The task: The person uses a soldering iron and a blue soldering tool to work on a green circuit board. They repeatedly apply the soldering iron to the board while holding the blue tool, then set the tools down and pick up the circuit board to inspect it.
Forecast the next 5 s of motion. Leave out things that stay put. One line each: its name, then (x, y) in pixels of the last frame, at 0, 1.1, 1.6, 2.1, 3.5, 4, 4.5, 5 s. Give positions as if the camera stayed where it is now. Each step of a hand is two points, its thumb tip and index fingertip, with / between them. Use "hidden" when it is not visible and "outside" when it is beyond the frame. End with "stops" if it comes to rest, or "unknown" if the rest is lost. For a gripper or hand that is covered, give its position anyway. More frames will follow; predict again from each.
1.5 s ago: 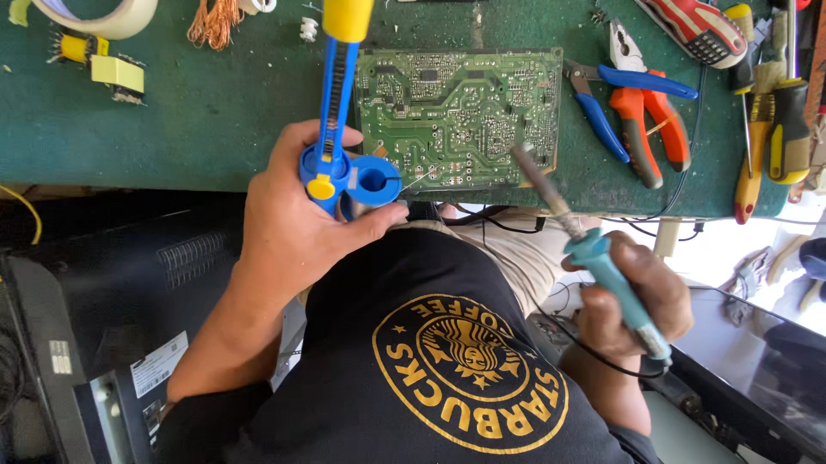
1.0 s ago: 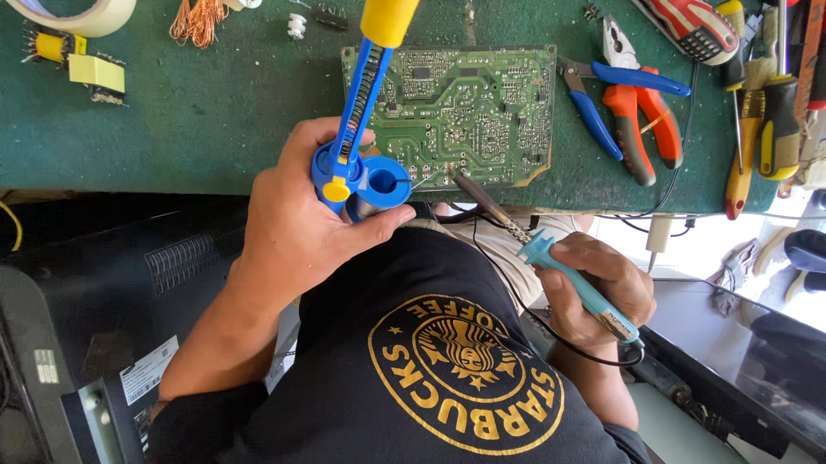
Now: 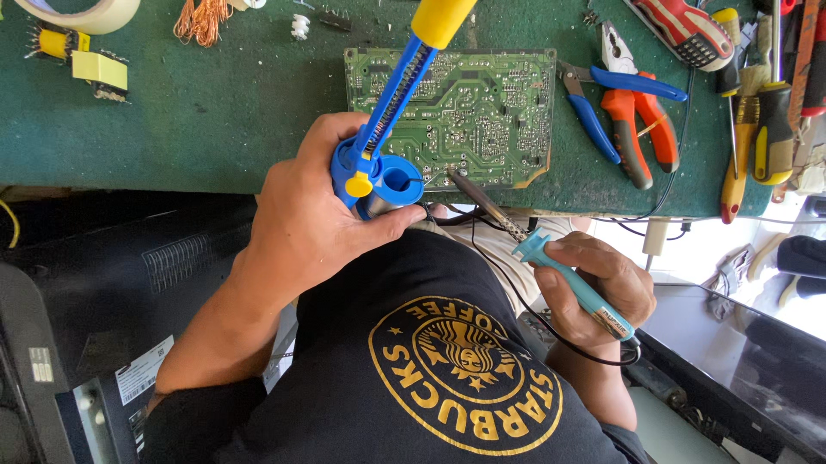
blue and yellow desoldering pump: (361, 155) (322, 146) (206, 109) (207, 97) (248, 144) (296, 135) (309, 133) (323, 135)
blue spool of solder wire: (395, 186) (368, 169) (264, 121) (249, 113) hidden (250, 132) stops
left hand: (418, 217)/(366, 131) (395, 201)/(326, 116) (301, 139)/(218, 86) (281, 131)/(211, 85) (227, 254)/(281, 71) (276, 243)/(331, 61) (288, 242)/(342, 62) (321, 208)/(357, 66)

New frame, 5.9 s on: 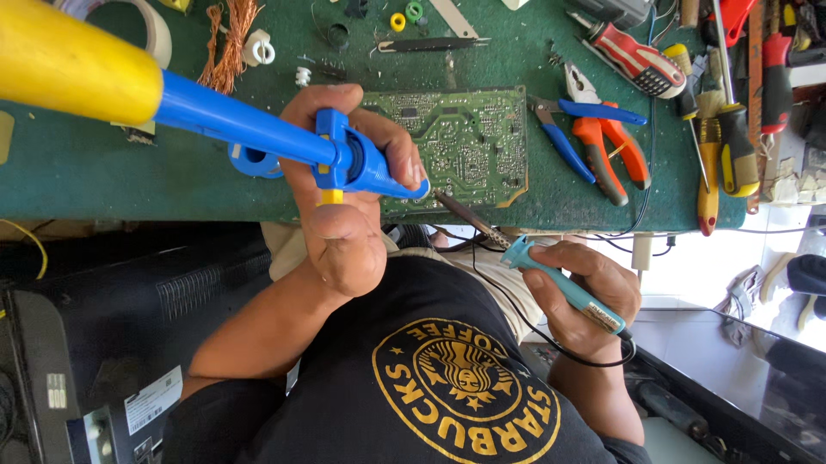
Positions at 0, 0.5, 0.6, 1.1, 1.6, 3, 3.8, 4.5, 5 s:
light blue soldering iron: (521, 254) (520, 253) (520, 253) (519, 253) (556, 255) (629, 248) (560, 207) (554, 259) (533, 257)
blue and yellow desoldering pump: (329, 152) (338, 151) (340, 152) (347, 154) (377, 175) (225, 157) (356, 188) (349, 180) (360, 182)
blue spool of solder wire: (256, 159) (256, 159) (256, 159) (256, 159) hidden (266, 163) (408, 224) (389, 194) (395, 193)
left hand: (349, 190)/(354, 107) (345, 197)/(363, 108) (336, 216)/(364, 107) (350, 213)/(370, 110) (393, 203)/(403, 139) (274, 198)/(220, 150) (410, 248)/(381, 175) (409, 224)/(348, 157) (410, 224)/(360, 156)
right hand: (532, 271)/(542, 257) (531, 270)/(540, 255) (530, 270)/(540, 255) (532, 270)/(539, 256) (573, 279)/(581, 261) (669, 289)/(656, 256) (502, 257)/(560, 232) (568, 284)/(581, 266) (548, 273)/(555, 259)

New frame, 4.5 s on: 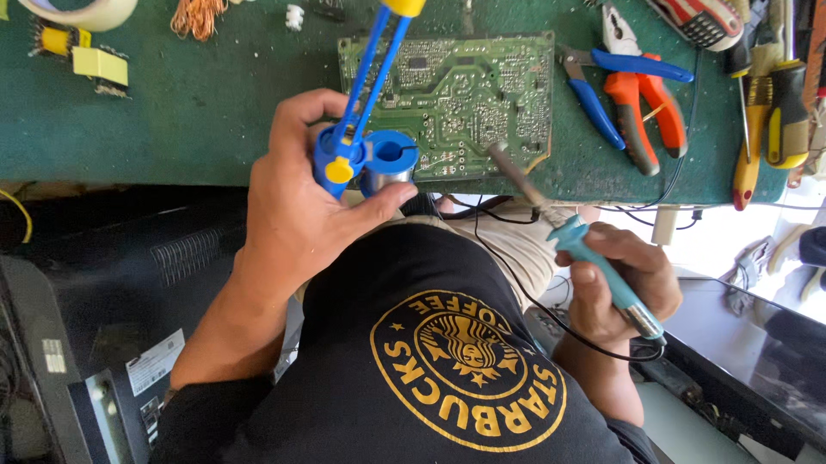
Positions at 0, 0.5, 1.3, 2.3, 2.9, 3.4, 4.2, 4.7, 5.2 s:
light blue soldering iron: (570, 236) (547, 234) stops
blue and yellow desoldering pump: (342, 144) (355, 147) (369, 144) (337, 135) (211, 107) (199, 89) (160, 95) (126, 166) (329, 133)
blue spool of solder wire: (388, 160) (391, 158) (400, 164) (368, 155) (245, 114) (216, 97) (221, 116) stops
left hand: (411, 196)/(341, 116) (412, 196)/(355, 115) (421, 197)/(369, 111) (400, 184)/(333, 100) (296, 133)/(197, 78) (259, 114)/(180, 71) (263, 118)/(153, 66) (90, 293)/(179, 102) (377, 177)/(362, 74)
right hand: (585, 265)/(599, 244) (563, 252)/(571, 237) stops

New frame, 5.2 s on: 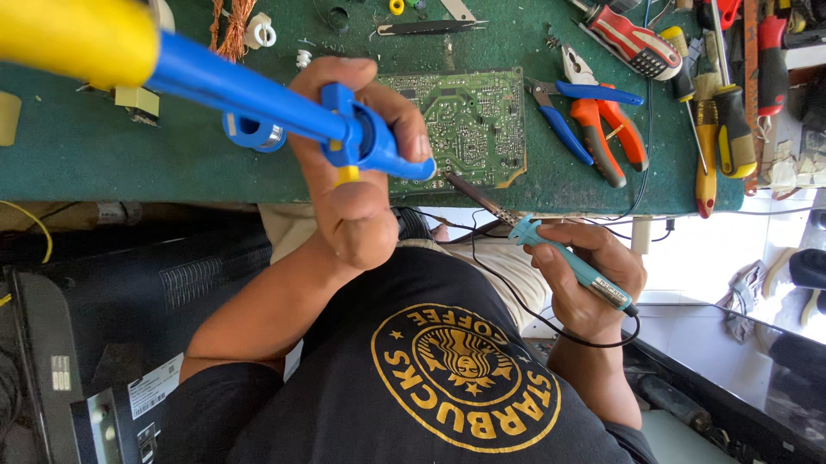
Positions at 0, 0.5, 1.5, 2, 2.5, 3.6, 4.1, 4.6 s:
light blue soldering iron: (527, 232) (530, 232) (536, 232) (538, 230) (621, 222) outside outside hidden
blue and yellow desoldering pump: (338, 129) (356, 117) (381, 118) (391, 120) (308, 95) (251, 118) (171, 107) (210, 72)
left hand: (376, 168)/(364, 81) (380, 150)/(383, 73) (400, 183)/(403, 76) (411, 184)/(415, 81) (359, 152)/(348, 51) (305, 185)/(238, 101) (182, 159)/(137, 96) (207, 134)/(197, 90)
right hand: (540, 244)/(549, 234) (538, 245)/(547, 233) (536, 247)/(546, 235) (538, 246)/(547, 234) (653, 250)/(645, 233) outside outside unknown

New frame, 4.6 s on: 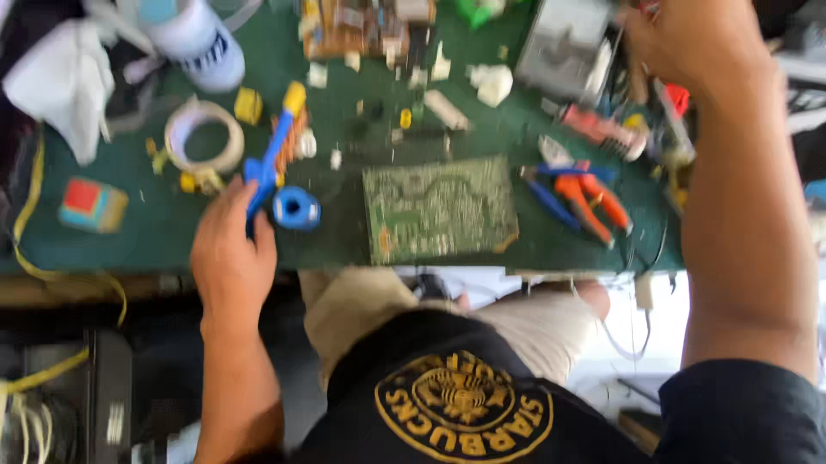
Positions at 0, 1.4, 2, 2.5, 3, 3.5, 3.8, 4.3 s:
green circuit board: (440, 209) (417, 228) (416, 223) (419, 222) (420, 220) (426, 208) (449, 241) (399, 36)
small copper coil component: hidden (440, 229) (439, 221) (443, 217) (457, 231) (471, 244) (518, 302) (531, 324)
left hand: (256, 220)/(252, 189) (380, 243)/(396, 231) (377, 236)/(390, 224) (380, 238)/(392, 226) (383, 233)/(391, 222) (377, 221)/(387, 209) (424, 279)/(420, 261) (389, 80)/(403, 55)

